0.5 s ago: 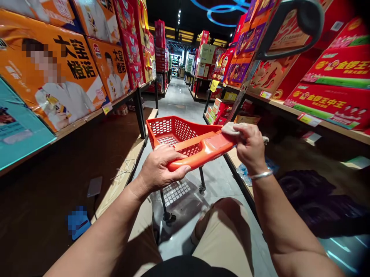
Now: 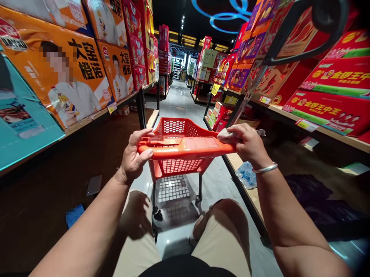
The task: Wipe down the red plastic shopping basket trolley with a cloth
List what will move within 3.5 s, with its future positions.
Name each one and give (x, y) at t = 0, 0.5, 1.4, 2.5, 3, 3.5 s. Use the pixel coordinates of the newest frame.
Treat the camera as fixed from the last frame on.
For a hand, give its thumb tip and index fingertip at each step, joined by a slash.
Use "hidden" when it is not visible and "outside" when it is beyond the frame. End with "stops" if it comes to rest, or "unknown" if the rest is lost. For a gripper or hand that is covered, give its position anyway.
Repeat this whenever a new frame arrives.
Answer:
red plastic shopping trolley: (180, 148) (178, 149) (184, 147) (186, 141) (183, 143) (179, 147)
off-white cloth: (228, 135) (231, 138) (200, 139) (214, 163) (211, 148) (201, 142)
left hand: (151, 149)/(153, 130) (133, 134)/(130, 119) (190, 154)/(189, 139) (193, 165)/(200, 150) (197, 171)/(186, 160) (176, 161)/(168, 158)
right hand: (230, 137)/(225, 132) (235, 144)/(230, 136) (197, 142)/(194, 142) (215, 172)/(215, 168) (208, 152)/(207, 144) (199, 144)/(198, 142)

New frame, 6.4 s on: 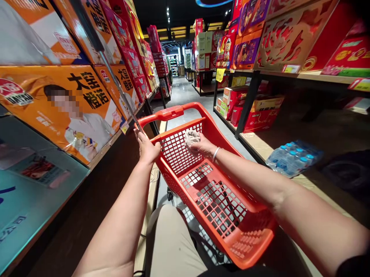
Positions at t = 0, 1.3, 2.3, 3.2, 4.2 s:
off-white cloth: (191, 139) hidden (202, 166) hidden (195, 183)
left hand: (158, 143)/(137, 130) (167, 153)/(164, 135) (168, 154)/(169, 141) (168, 154)/(169, 143) (169, 154)/(170, 144)

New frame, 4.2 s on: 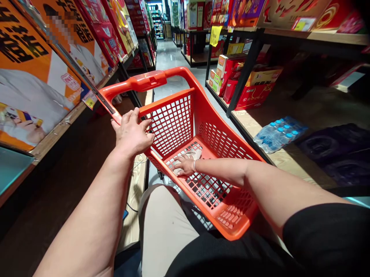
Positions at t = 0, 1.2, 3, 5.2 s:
off-white cloth: (185, 162) (181, 169) hidden hidden
left hand: (152, 134)/(153, 121) (152, 134)/(152, 121) (158, 123)/(151, 111) (167, 143)/(168, 132)
right hand: (179, 176)/(173, 167) (184, 179)/(175, 175) unknown

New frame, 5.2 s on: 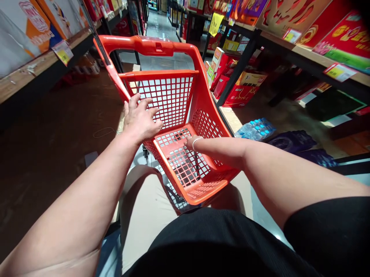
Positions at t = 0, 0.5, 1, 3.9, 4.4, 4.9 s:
off-white cloth: hidden (189, 107) (197, 124) (143, 121) (150, 117) (163, 139)
left hand: (160, 121)/(161, 110) (159, 121)/(158, 112) (157, 120)/(158, 112) (132, 95)/(103, 64) (124, 103)/(107, 72) (128, 103)/(105, 71)

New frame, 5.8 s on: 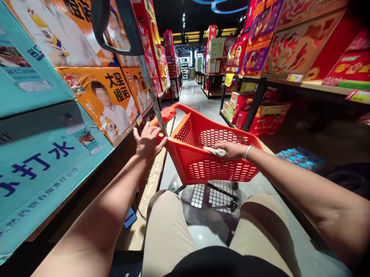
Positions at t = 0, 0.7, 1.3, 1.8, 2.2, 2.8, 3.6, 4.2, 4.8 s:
red plastic shopping trolley: (205, 150) (201, 144) (196, 141) (196, 140) (199, 139) (203, 135) (205, 139) (204, 143) (201, 142)
off-white cloth: (216, 152) (216, 128) (200, 141) (207, 120) (199, 140) (207, 158) (210, 144) (200, 142) (208, 144)
left hand: (166, 138)/(162, 130) (182, 147)/(178, 140) (179, 148)/(176, 142) (180, 149)/(177, 142) (181, 150)/(178, 141) (211, 175)/(203, 147) (190, 155)/(183, 137) (178, 147)/(171, 146) (175, 147)/(175, 142)
right hand: (224, 161)/(216, 155) (220, 136)/(216, 126) (191, 137)/(188, 134) (196, 124)/(206, 111) (194, 142)/(196, 138) (205, 162)/(208, 154) (204, 148)/(205, 133) (204, 146)/(196, 144) (206, 147)/(204, 145)

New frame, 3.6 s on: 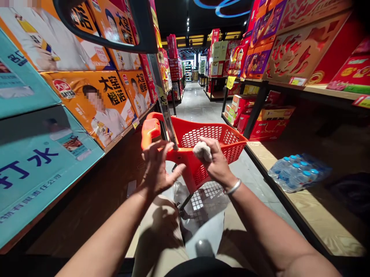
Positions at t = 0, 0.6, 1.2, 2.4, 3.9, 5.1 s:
off-white cloth: (202, 152) (195, 148) (203, 151) (187, 181) (214, 160) (218, 151)
left hand: (181, 163)/(174, 144) (170, 153)/(164, 152) (167, 153)/(168, 147) (169, 153)/(169, 146) (186, 162)/(185, 145) (183, 157)/(181, 144)
right hand: (196, 156)/(197, 140) (198, 152)/(191, 150) (201, 153)/(199, 151) (187, 179)/(184, 174) (215, 166)/(212, 159) (220, 155)/(218, 149)

